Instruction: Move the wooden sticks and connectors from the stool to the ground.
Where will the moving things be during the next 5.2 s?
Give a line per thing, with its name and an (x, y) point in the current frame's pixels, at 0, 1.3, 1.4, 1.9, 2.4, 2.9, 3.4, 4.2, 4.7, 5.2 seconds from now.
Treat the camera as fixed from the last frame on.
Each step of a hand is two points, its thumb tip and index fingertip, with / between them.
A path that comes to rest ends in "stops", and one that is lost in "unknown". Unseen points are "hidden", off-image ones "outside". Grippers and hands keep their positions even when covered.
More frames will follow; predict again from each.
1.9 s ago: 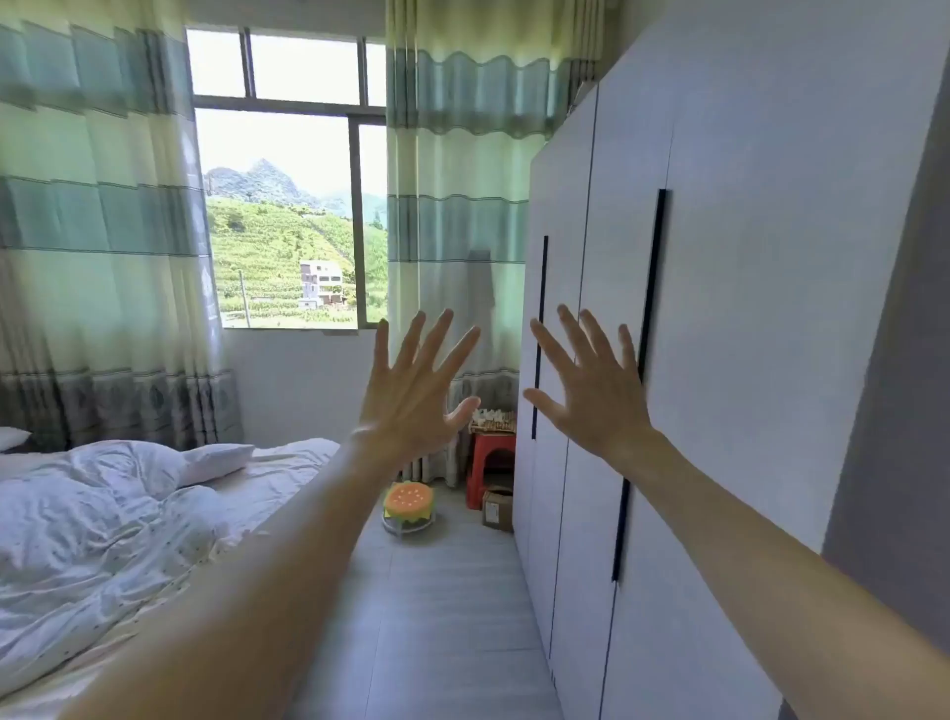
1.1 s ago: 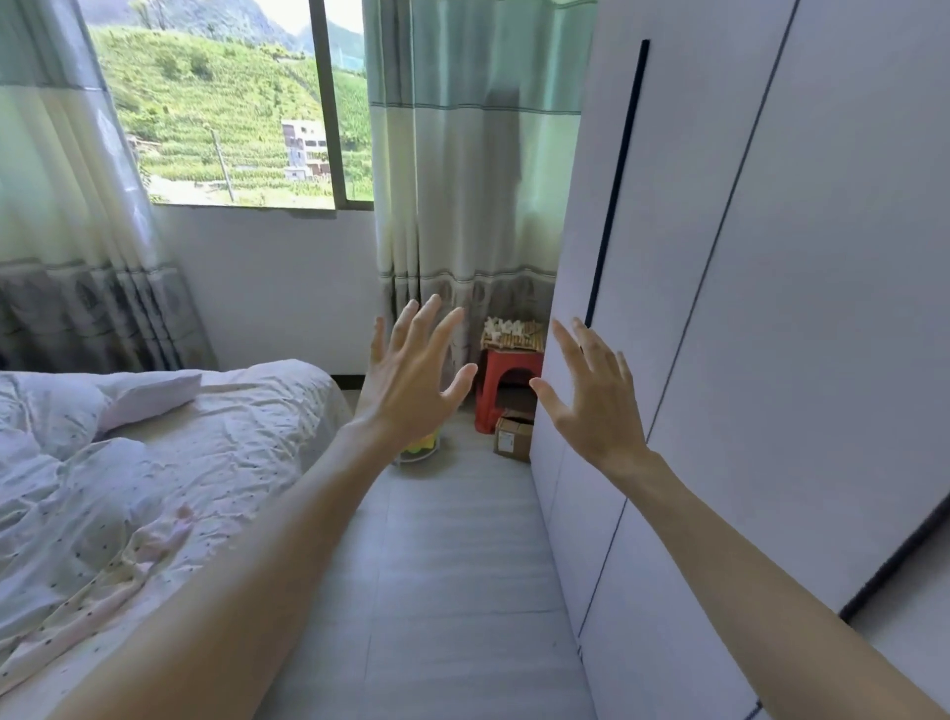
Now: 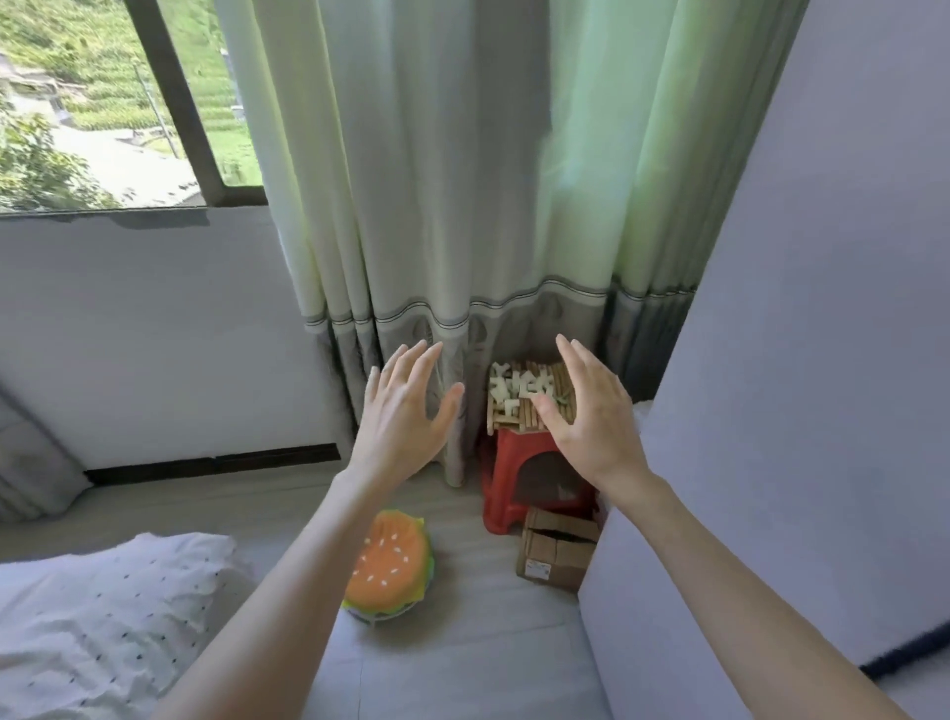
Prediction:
slatted wooden shelf panels: (527, 407) (541, 392) (541, 400) (540, 408) (537, 410) (526, 401) (509, 422) (492, 516) (452, 661) outside
bundle of wooden sticks: (546, 389) (553, 388) (553, 396) (551, 405) (550, 407) (542, 401) (526, 430) (497, 537) (438, 685) outside
pile of white plastic connectors: (517, 386) (519, 383) (517, 391) (515, 402) (511, 401) (500, 383) (493, 392) (498, 472) (490, 609) outside
white three-way connector: hidden (501, 362) (499, 368) (495, 378) (494, 375) (491, 357) (505, 359) (548, 447) (566, 618) outside
small teal mallet: hidden (565, 371) (566, 378) (568, 386) (569, 391) (560, 387) (546, 420) (511, 550) outside outside
left hand: (459, 383)/(438, 339) (502, 369)/(491, 374) (491, 374)/(488, 383) (485, 380)/(497, 386) (488, 380)/(498, 384) (478, 357)/(489, 364) (478, 355)/(483, 371) (518, 430)/(508, 449) (550, 569)/(521, 588) outside
right hand: (536, 391)/(561, 335) (586, 373)/(588, 381) (593, 374)/(592, 385) (603, 382)/(590, 397) (599, 388)/(590, 405) (596, 385)/(582, 399) (590, 432)/(572, 444) (546, 598)/(530, 591) outside outside

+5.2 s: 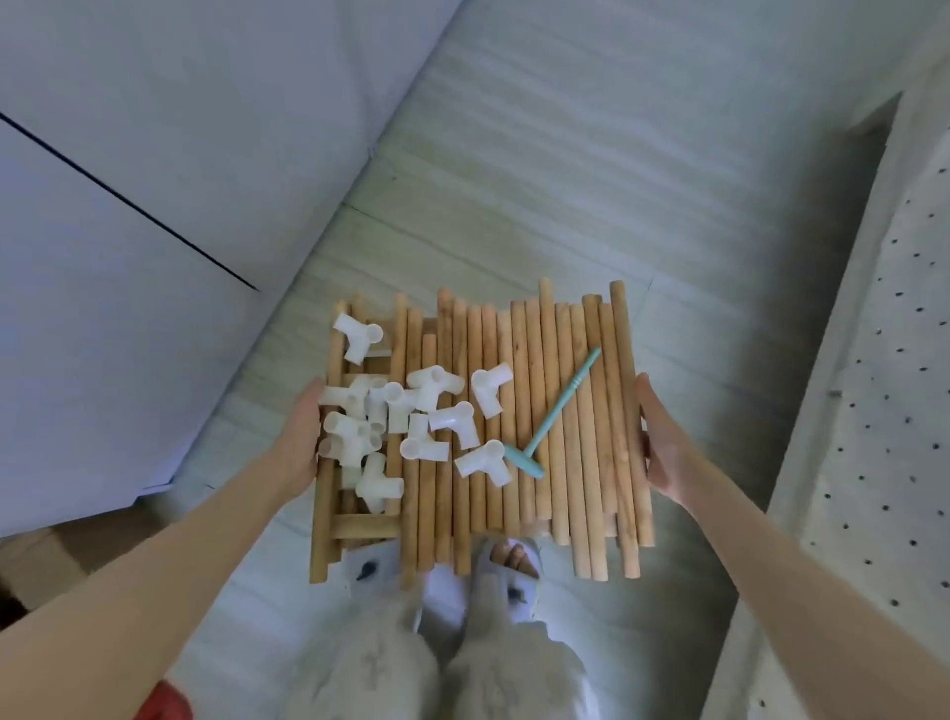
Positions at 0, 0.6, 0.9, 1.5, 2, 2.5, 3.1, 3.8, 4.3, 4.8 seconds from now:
slatted wooden shelf panels: (481, 436) (491, 416) stops
bundle of wooden sticks: (512, 430) (511, 418) stops
pile of white plastic connectors: (408, 423) (451, 402) (456, 399) (459, 399) (454, 406) (463, 404) (452, 390) (322, 375) (313, 361) (313, 361)
white three-way connector: (358, 336) (428, 338) (435, 336) stops
left hand: (320, 384)/(358, 402) (401, 364)/(421, 382) (408, 359)/(425, 376) (444, 433)/(452, 361) (441, 442)/(450, 371) (448, 430)/(453, 376) (446, 396)/(438, 388) (301, 366)/(297, 353) (431, 435)/(436, 388) (438, 396)/(445, 363)
right hand: (635, 377)/(601, 411) (594, 394)/(573, 413) (596, 396)/(586, 415) (476, 442)/(474, 375) (466, 415)/(460, 382) (480, 403)/(481, 386) (461, 377)/(458, 360) (354, 365)/(352, 348) (449, 423)/(475, 376) (453, 399)/(466, 392)

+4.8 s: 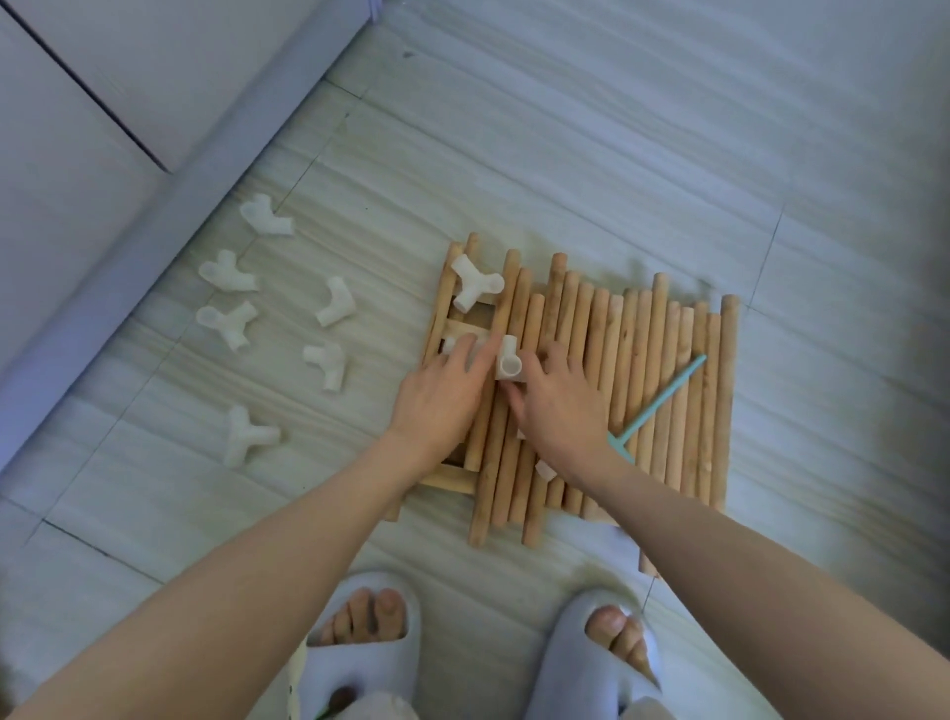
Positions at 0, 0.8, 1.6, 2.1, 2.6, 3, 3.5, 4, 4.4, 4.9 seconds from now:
white three-way connector: (475, 282) (475, 282) (475, 282) (483, 290) (270, 363) (262, 313) stops
small teal mallet: (655, 407) (655, 407) (655, 407) (655, 407) (655, 407) (655, 407) (655, 407) (657, 402) (551, 341) (297, 418)
left hand: (479, 372)/(493, 315) (249, 354)/(243, 350) (436, 374)/(436, 331) (474, 299)/(501, 273) (270, 353)/(252, 339) (236, 395)/(238, 397) (287, 368)/(272, 345) (450, 433)/(414, 366) (464, 394)/(442, 320) (274, 448)/(278, 454)
right hand: (504, 379)/(522, 369) (395, 317)/(416, 355) (511, 441)/(540, 395) (539, 381)/(541, 377) (355, 335)/(365, 336) (333, 346)/(342, 356) (407, 329)/(398, 343) (632, 406)/(646, 427) (559, 368)/(559, 367) (403, 380)/(405, 326)

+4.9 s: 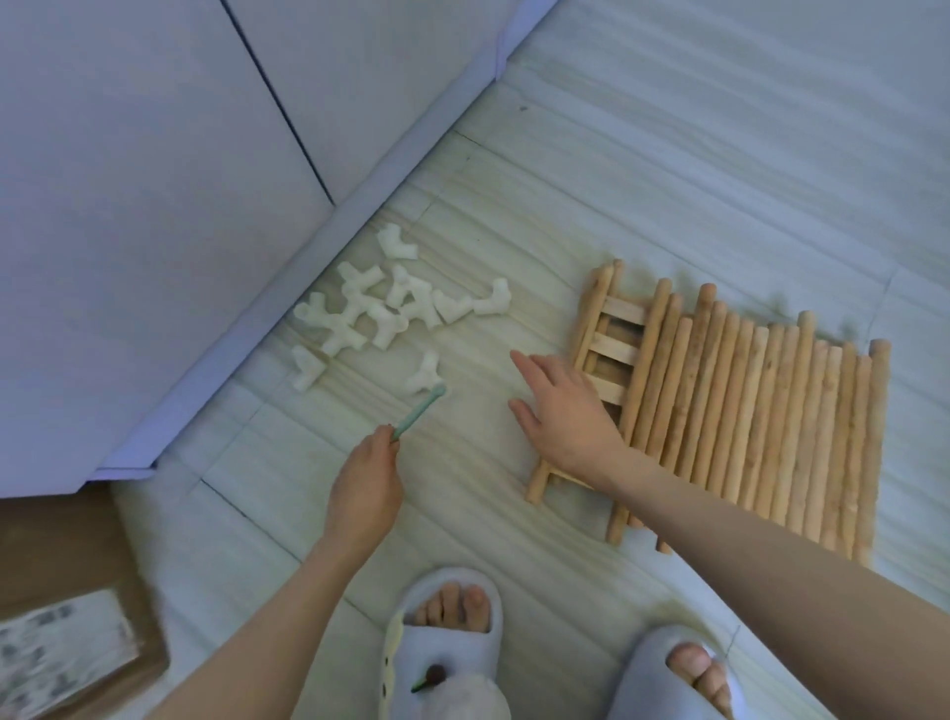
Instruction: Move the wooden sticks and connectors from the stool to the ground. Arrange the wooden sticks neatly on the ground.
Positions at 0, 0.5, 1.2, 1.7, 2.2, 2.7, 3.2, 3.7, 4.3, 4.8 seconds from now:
bundle of wooden sticks: (747, 423) (747, 423) (747, 423) (747, 423) (755, 441) (750, 437) (745, 435) (724, 430) (716, 422) (586, 288)
pile of white plastic connectors: (386, 307) (386, 307) (430, 274) (418, 261) stops
small teal mallet: (410, 419) (299, 371) (385, 299) stops
left hand: (389, 442)/(390, 448) (354, 397)/(296, 395) (430, 386)/(397, 377) (522, 364)/(512, 342) (665, 398)/(633, 363) (665, 398)/(630, 365) (667, 404)/(629, 368) (693, 406)/(679, 390) (725, 423)/(689, 394) (585, 285)/(553, 251)
right hand: (512, 394)/(515, 346) (526, 416)/(527, 373) (563, 418)/(552, 376) (764, 450)/(769, 413) (828, 456)/(847, 454) (796, 443)/(821, 441) (810, 427)/(830, 430) (738, 399)/(754, 405) (715, 382)/(687, 391) (593, 232)/(562, 252)

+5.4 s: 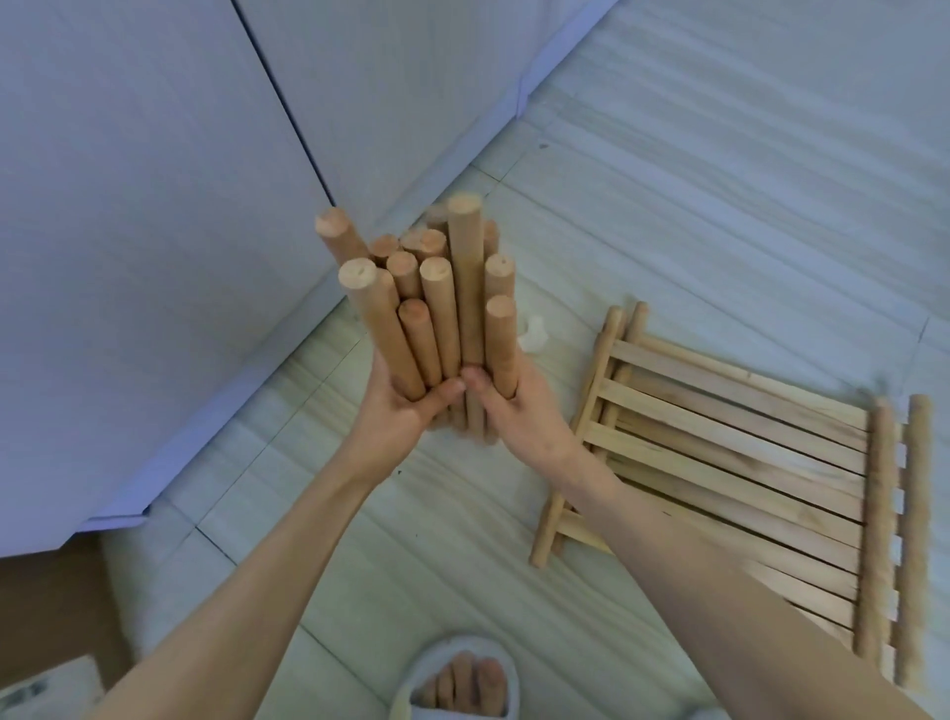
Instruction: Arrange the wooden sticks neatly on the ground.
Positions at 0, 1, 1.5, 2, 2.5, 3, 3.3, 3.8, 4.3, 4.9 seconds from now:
bundle of wooden sticks: (441, 327) (447, 368) (448, 358) (361, 472) (314, 463) (336, 461) (327, 461) (303, 457) (302, 456) (307, 449)
left hand: (467, 378)/(437, 331) (483, 419)/(469, 384) (486, 401)/(474, 355) (393, 436)/(381, 417) (342, 404)/(325, 400) (358, 466)/(300, 408) (349, 478)/(303, 424) (338, 477)/(313, 417) (342, 477)/(310, 413) (355, 465)/(306, 433)
right hand: (464, 366)/(464, 342) (468, 397)/(464, 396) (464, 378)/(461, 346) (385, 423)/(362, 438) (340, 418)/(325, 426) (384, 441)/(359, 441) (393, 445)/(356, 449) (394, 450)/(352, 457) (399, 446)/(375, 459) (418, 444)/(383, 462)

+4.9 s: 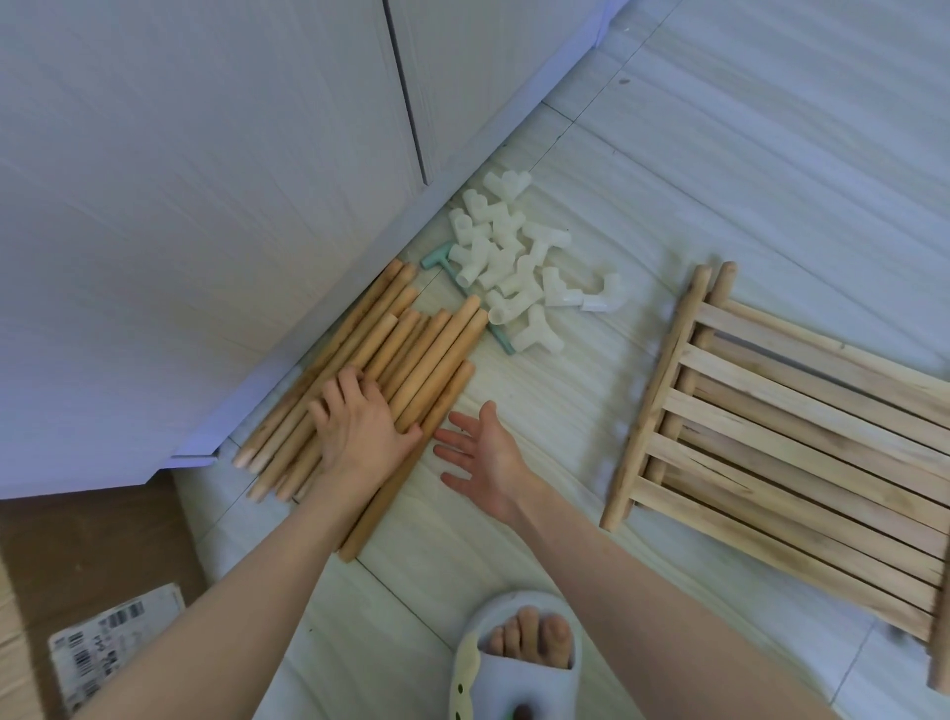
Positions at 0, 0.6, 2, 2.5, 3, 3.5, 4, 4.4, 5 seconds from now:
bundle of wooden sticks: (374, 401) (382, 413) (387, 417) stops
left hand: (419, 419)/(369, 384) (454, 453)/(423, 435) (417, 469)/(405, 441) (444, 428)/(419, 412) (424, 419)/(404, 407) (362, 401)/(332, 370) (472, 446)/(460, 395) (466, 460)/(460, 421) (394, 410)/(365, 365)
right hand: (487, 402)/(447, 417) (516, 410)/(472, 424) (491, 432)/(473, 439) (500, 435)/(478, 444) (499, 439)/(480, 447) (492, 434)/(467, 444) (529, 431)/(487, 440) (508, 425)/(469, 432) (497, 421)/(473, 436)

